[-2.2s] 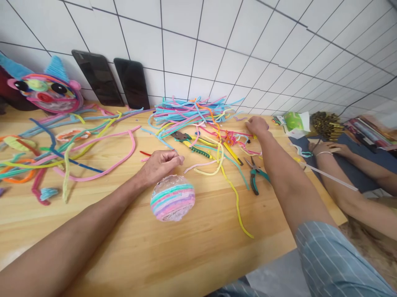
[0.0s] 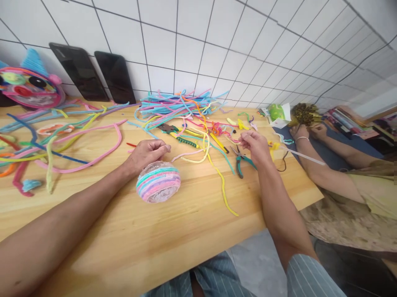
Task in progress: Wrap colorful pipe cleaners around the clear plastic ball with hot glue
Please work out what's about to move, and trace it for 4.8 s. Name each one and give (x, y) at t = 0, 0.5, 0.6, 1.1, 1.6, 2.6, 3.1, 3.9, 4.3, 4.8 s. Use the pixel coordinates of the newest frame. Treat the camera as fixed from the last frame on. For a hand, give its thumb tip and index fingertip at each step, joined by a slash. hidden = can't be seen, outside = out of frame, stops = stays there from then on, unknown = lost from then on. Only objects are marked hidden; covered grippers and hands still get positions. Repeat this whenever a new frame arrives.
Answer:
long yellow pipe cleaner: (223, 181) (223, 181) (223, 181) (234, 171) (220, 181) (208, 200) (200, 190) (206, 191) (212, 183) (214, 179)
left hand: (174, 148)/(163, 157) (170, 148)/(167, 154) (170, 147)/(167, 154) (169, 143)/(167, 150) (232, 216)/(216, 191) (219, 216)/(216, 217) (210, 204)/(204, 222) (207, 211)/(197, 236) (207, 212)/(198, 235) (205, 208)/(209, 216)
right hand: (238, 135)/(243, 139) (220, 155)/(224, 158) (215, 166)/(221, 167) (225, 165)/(233, 164) (221, 161)/(230, 165) (221, 169)/(208, 164) (198, 165)/(196, 166) (210, 151)/(209, 160) (223, 140)/(223, 148) (228, 136)/(228, 143)

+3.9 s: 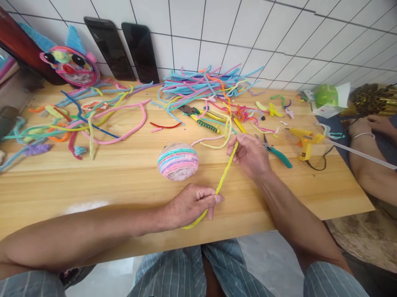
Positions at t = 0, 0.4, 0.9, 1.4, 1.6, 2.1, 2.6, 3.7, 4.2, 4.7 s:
clear plastic ball wrapped in pastel pipe cleaners: (178, 162) (178, 162) (178, 162) (178, 162) (178, 162) (178, 162) (178, 162) (178, 162) (181, 157) (201, 151)
long yellow pipe cleaner: (223, 177) (230, 170) (233, 166) (242, 159) (241, 147) (240, 139) (227, 160) (229, 146) (200, 128) (200, 128)
left hand: (223, 197)/(209, 218) (222, 197)/(211, 216) (220, 194)/(223, 201) (220, 197)/(222, 205) (222, 191)/(220, 198) (222, 184)/(214, 193) (220, 189)/(216, 190) unknown
right hand: (232, 135)/(230, 145) (249, 124)/(247, 133) (255, 119)/(254, 128) (265, 113)/(265, 124) (253, 118)/(235, 132) (235, 138)/(230, 153) (218, 166)/(221, 172) (225, 145)/(231, 159) (216, 151)/(222, 137) (211, 156)/(210, 139)

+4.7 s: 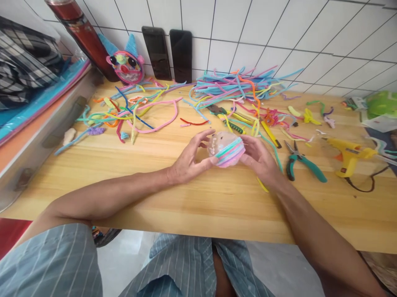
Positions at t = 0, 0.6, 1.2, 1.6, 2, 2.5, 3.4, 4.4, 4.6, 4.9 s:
clear plastic ball wrapped in pastel pipe cleaners: (226, 149) (220, 150) (222, 146) (219, 146) (224, 147) (218, 148) (221, 150) (221, 151) (220, 149) (219, 149)
long yellow pipe cleaner: (262, 183) (262, 183) (262, 183) (262, 183) (262, 183) (262, 183) (245, 150) (266, 129) (283, 124) (286, 123)
left hand: (219, 163)/(217, 133) (226, 172)/(216, 133) (221, 167)/(214, 128) (222, 168)/(215, 128) (220, 168)/(219, 131) (224, 170)/(217, 130) (229, 169)/(224, 135) (227, 169)/(222, 134) (226, 166)/(220, 132) (224, 163)/(218, 133)
right hand: (236, 156)/(236, 139) (231, 162)/(233, 138) (236, 153)/(234, 139) (233, 158)/(231, 138) (228, 162)/(234, 137) (235, 161)/(232, 148) (241, 151)/(241, 142) (253, 139)/(256, 140) (263, 131)/(264, 128) (269, 125)/(272, 123)

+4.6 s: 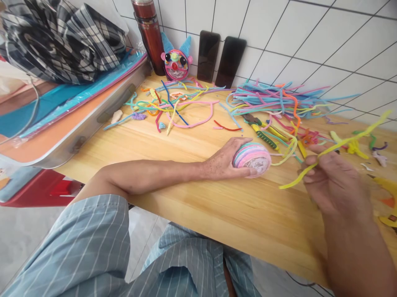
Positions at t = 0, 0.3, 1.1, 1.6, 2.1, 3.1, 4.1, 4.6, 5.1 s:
long yellow pipe cleaner: (332, 148) (338, 149) (328, 151) (324, 155) (325, 153) (313, 155) (291, 146) (269, 151) (269, 151)
left hand: (256, 177)/(254, 142) (255, 174)/(253, 142) (249, 174)/(256, 141) (248, 174)/(258, 143) (248, 175)/(261, 147) (250, 178)/(259, 145) (249, 170)/(254, 140) (245, 161)/(247, 136) (240, 158)/(248, 131)
right hand: (310, 152)/(307, 149) (320, 147)/(319, 145) (307, 157)/(300, 157) (304, 159)/(301, 155) (295, 158)/(294, 157) (297, 154)/(296, 156) (287, 156)/(279, 155) (271, 164)/(270, 153) (266, 165)/(265, 152)

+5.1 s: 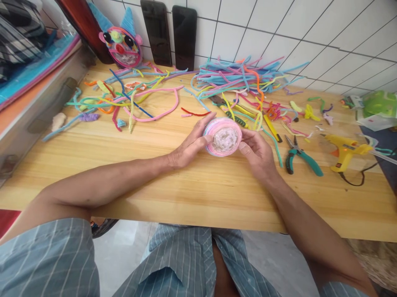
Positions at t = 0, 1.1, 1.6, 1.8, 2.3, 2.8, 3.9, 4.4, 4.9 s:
yellow hot glue gun: (347, 149) (347, 149) (347, 149) (347, 149) (373, 130) (269, 140) (252, 152) stops
left hand: (210, 142)/(215, 113) (222, 159)/(219, 120) (223, 160)/(223, 124) (224, 162)/(223, 125) (225, 156)/(221, 121) (225, 154)/(222, 119) (225, 153)/(225, 120) stops
right hand: (236, 144)/(235, 131) (227, 152)/(237, 128) (337, 167)/(345, 169) (338, 161)/(356, 165) (343, 134)/(345, 140) (264, 154)/(263, 150) (253, 160)/(252, 155) (255, 159)/(253, 158) (254, 158)/(255, 159)

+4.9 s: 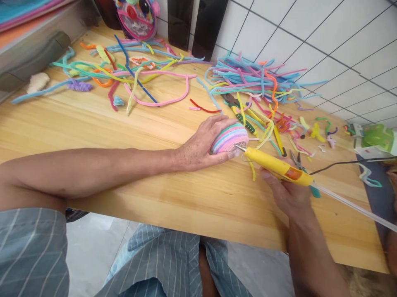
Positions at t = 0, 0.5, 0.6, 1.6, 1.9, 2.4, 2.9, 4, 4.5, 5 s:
clear plastic ball wrapped in pastel pipe cleaners: (230, 139) (228, 139) (228, 140) (222, 143) stops
yellow hot glue gun: (277, 166) (281, 164) (283, 163) (294, 148) (292, 148) (298, 148) (314, 147) (310, 146) (310, 153) (308, 154)
left hand: (232, 159)/(239, 123) (228, 158)/(235, 119) (228, 158)/(234, 117) (224, 168)/(234, 115) (281, 205)/(265, 202) (322, 204)/(293, 202) (303, 188)/(289, 177) (287, 183)/(297, 161) (286, 188)/(301, 170) (287, 188)/(298, 171)
right hand: (260, 170)/(260, 170) (262, 169)/(260, 167) (264, 168)/(260, 165) (278, 152)/(279, 149) (276, 150)/(280, 147) (277, 153)/(299, 139) (287, 157)/(327, 138) (290, 156)/(312, 139) (287, 158)/(312, 144) (286, 158)/(311, 145)

